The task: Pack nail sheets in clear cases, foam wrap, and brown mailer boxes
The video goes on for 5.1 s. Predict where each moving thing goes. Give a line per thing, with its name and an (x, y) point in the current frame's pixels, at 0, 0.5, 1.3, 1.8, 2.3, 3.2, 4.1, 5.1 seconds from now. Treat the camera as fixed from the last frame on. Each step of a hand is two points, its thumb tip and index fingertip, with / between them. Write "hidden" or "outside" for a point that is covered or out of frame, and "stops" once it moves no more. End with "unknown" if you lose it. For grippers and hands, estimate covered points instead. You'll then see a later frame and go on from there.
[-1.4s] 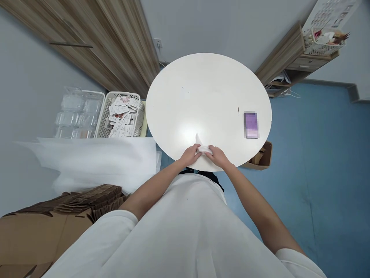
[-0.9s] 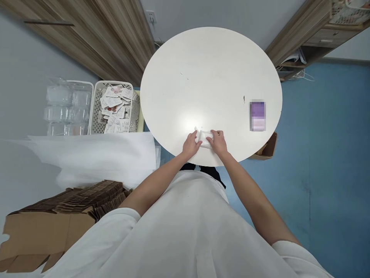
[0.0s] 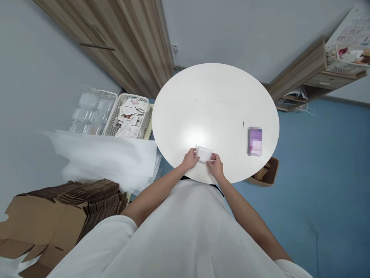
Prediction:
small case wrapped in white foam: (203, 154) (186, 142) (161, 110) stops
flat brown cardboard mailer box: (43, 225) (43, 225) (43, 225) (43, 225) (43, 225) (43, 225) (55, 232) (69, 220)
left hand: (198, 158)/(196, 150) (181, 147)/(179, 140) (159, 115)/(157, 110) (160, 123)/(153, 115) (164, 162)/(163, 155) (131, 185)/(129, 177) (65, 211)/(58, 209) (51, 248)/(42, 244)
right hand: (208, 162)/(211, 155) (190, 148)/(193, 143) (165, 116)/(169, 113) (172, 121)/(176, 115) (184, 147)/(184, 144) (136, 172)/(138, 169) (66, 202)/(69, 195) (65, 201)/(68, 200)

